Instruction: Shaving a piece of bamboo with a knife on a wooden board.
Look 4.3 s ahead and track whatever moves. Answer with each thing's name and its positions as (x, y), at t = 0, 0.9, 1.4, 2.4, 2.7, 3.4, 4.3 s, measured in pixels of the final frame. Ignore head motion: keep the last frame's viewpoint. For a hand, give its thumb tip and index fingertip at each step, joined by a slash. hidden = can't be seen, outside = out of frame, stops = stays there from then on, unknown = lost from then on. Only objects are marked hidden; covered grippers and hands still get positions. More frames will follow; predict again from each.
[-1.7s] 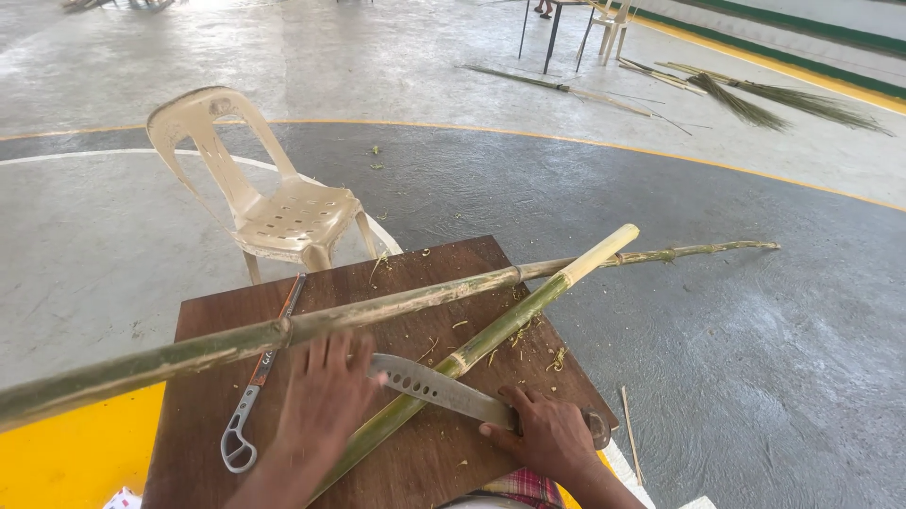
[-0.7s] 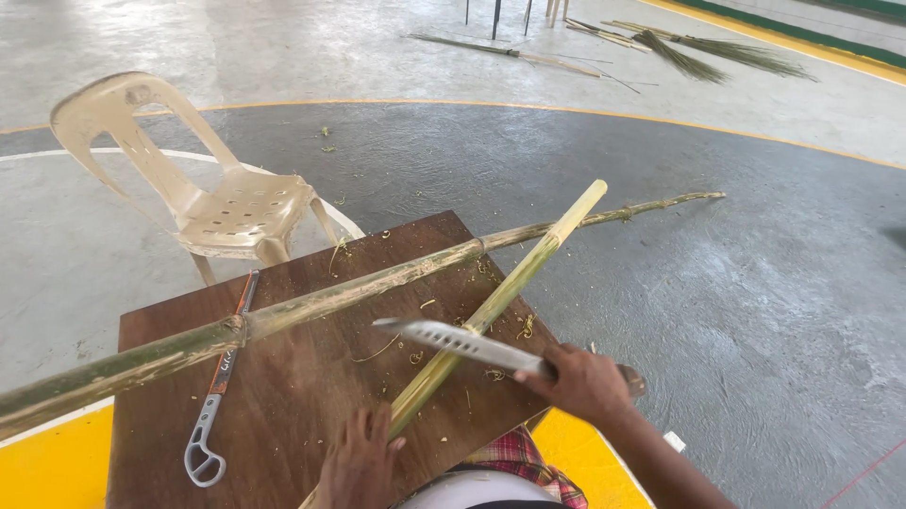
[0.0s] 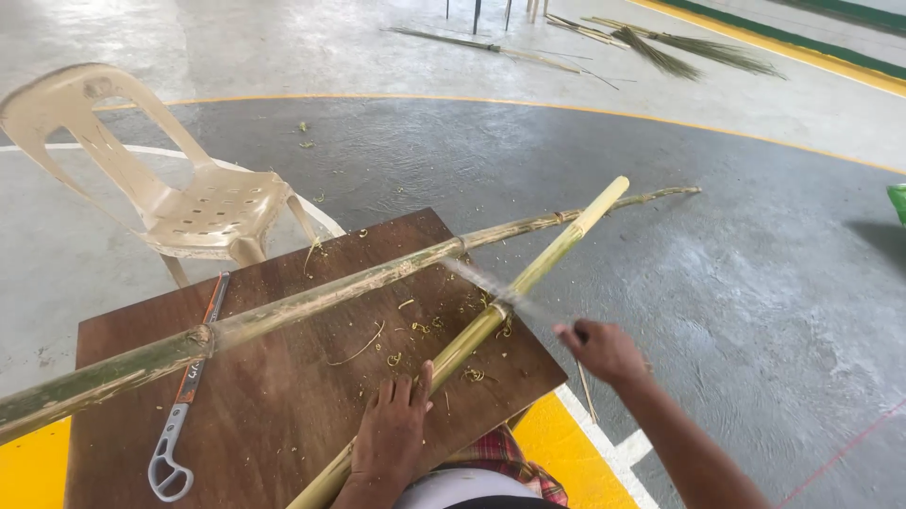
large knife with holes in the blade: (535, 312) (572, 258) (577, 253) (578, 251) (559, 285) (564, 267) (565, 242)
left hand: (427, 405)/(425, 361) (417, 415)/(415, 368) (414, 416)/(415, 367) (406, 412)/(417, 367) (409, 411)/(417, 366) (406, 403)/(402, 361) (406, 405)/(405, 359)
right hand: (557, 327)/(575, 344) (577, 266)/(592, 285) (584, 260)/(598, 285) (596, 267)/(607, 285) (576, 297)/(595, 307) (585, 277)/(601, 298) (570, 265)/(585, 279)

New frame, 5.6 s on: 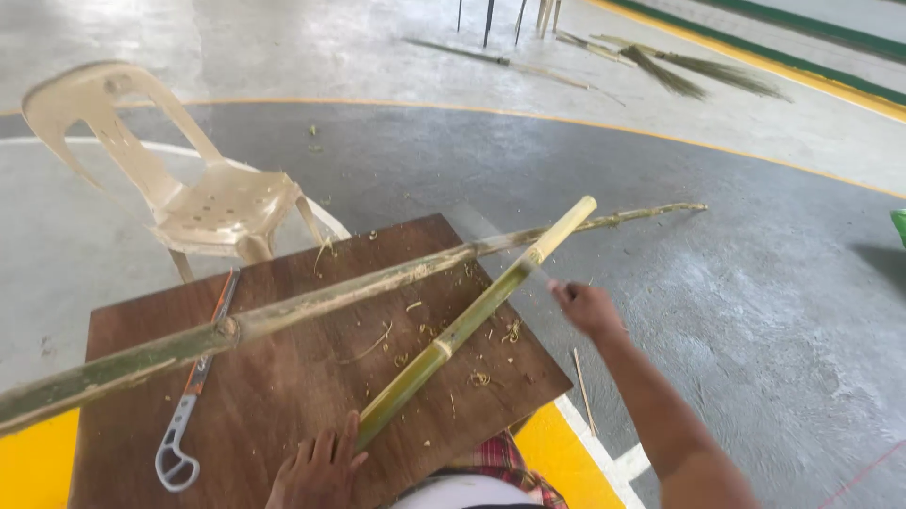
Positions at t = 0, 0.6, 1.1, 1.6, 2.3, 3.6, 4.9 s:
large knife with holes in the blade: (538, 274) (524, 295) (563, 266) (523, 299) (525, 303) (606, 268) (572, 271)
left hand: (364, 458)/(353, 410) (365, 461)/(360, 411) (370, 459)/(364, 418) (368, 463)/(369, 418) (368, 463)/(369, 416) (366, 456)/(372, 422) (351, 466)/(355, 416)
right hand: (541, 300)/(562, 317) (541, 306)/(558, 321) (572, 279)/(582, 301) (544, 300)/(559, 318) (549, 313)/(566, 323) (608, 286)/(622, 309) (588, 286)/(606, 311)

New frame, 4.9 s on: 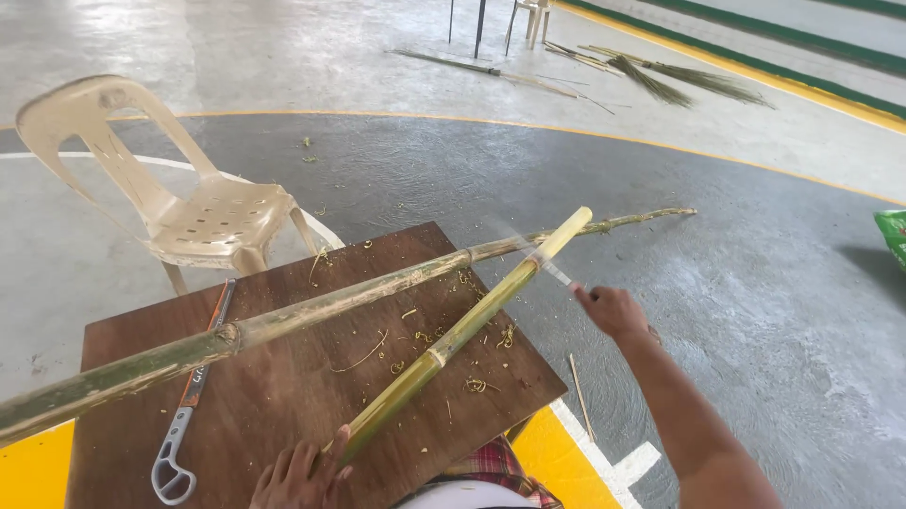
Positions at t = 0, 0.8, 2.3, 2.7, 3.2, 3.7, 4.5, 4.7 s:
large knife with holes in the blade: (558, 274) (516, 290) (582, 298) (468, 344) stops
short green bamboo piece with shaved end: (435, 356) (444, 351) (429, 373) (418, 375) stops
left hand: (344, 476)/(346, 425) (362, 473)/(359, 420) (335, 493)/(329, 444) (332, 458)/(326, 398) (299, 354)/(296, 297) (290, 341)/(291, 303) (322, 349)/(325, 304) (393, 419)/(391, 361)
right hand: (574, 288)/(593, 313) (531, 302)/(551, 321) (585, 304)/(590, 319) (476, 375)/(498, 319) (474, 376)/(491, 337) stops

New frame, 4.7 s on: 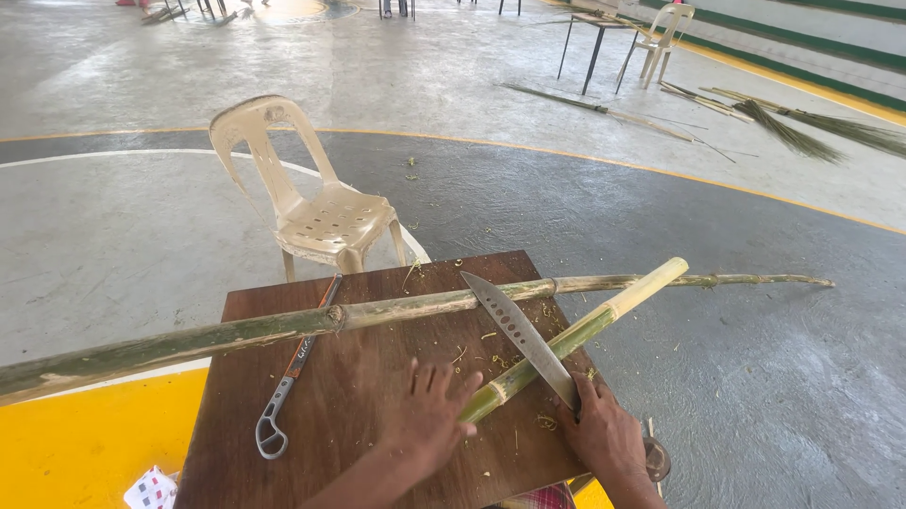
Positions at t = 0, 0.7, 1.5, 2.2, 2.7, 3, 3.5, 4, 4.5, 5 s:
large knife with holes in the blade: (555, 372) (556, 372) (588, 390) (631, 386) (609, 380) (638, 360) (593, 383) (646, 339) (646, 354) (609, 392)
short green bamboo piece with shaved end: (497, 392) (497, 390) (500, 390) (511, 399) (516, 405) (516, 407) (517, 409) (517, 408) (518, 404) (522, 401)
left hand: (471, 430)/(476, 372) (470, 436)/(462, 394) (473, 436)/(456, 394) (485, 452)/(470, 412) (489, 449)/(469, 417) (491, 451)/(465, 427) (493, 451)/(466, 431) (492, 453)/(464, 434) (493, 449)/(469, 423) (500, 445)/(475, 427)
right hand: (556, 401)/(578, 375) (557, 421)/(588, 367) (593, 440)/(618, 380) (648, 418)/(667, 422) (640, 408)/(659, 422) (654, 377)/(668, 400) (625, 389)/(642, 396) (657, 362)/(672, 380) (664, 374)/(681, 388) (645, 405)/(666, 419)

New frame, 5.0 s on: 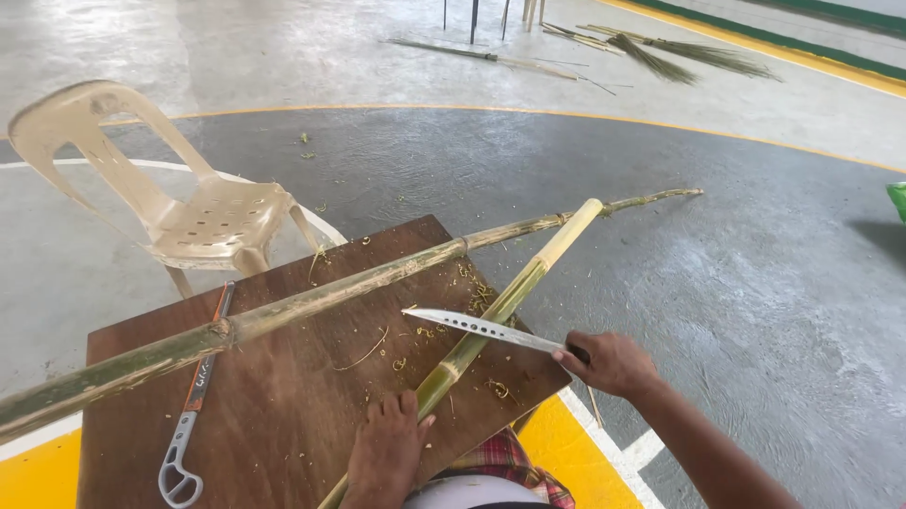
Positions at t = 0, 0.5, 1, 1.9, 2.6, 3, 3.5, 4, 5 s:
large knife with holes in the blade: (527, 339) (574, 301) (559, 329) (550, 304) (526, 329) (526, 324) (563, 293) (555, 313) (556, 287)
left hand: (433, 418)/(406, 408) (439, 415)/(411, 400) (438, 411)/(411, 396) (442, 411)/(414, 397) (439, 416)/(423, 375) (436, 416)/(435, 365) stops
right hand: (558, 344)/(579, 351) (583, 320)/(596, 334) (582, 335)/(597, 348) (567, 323)/(582, 330) (551, 338)/(572, 353) (552, 339)/(568, 351) (575, 310)/(591, 330) (574, 328)/(589, 344) (567, 300)/(578, 312)

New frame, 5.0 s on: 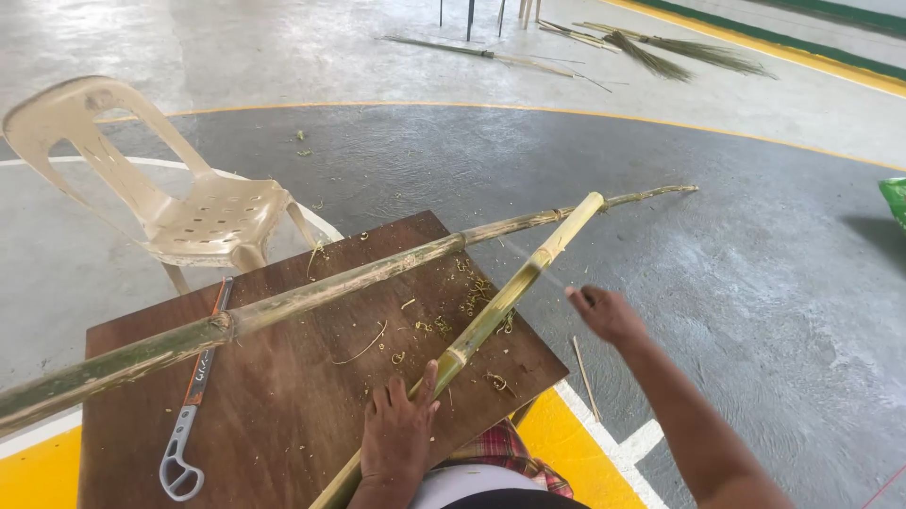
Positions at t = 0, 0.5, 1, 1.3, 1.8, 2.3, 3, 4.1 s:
large knife with holes in the blade: (555, 281) (554, 278) (547, 289) (552, 287) (539, 285) (525, 301) (560, 266) (548, 283)
right hand: (565, 294)/(576, 307) (565, 291)/(581, 305) (567, 310)/(580, 323) (564, 307)/(577, 317) (555, 299)/(567, 312) (548, 307)/(564, 315) (572, 284)/(584, 299) (563, 298)/(577, 312)

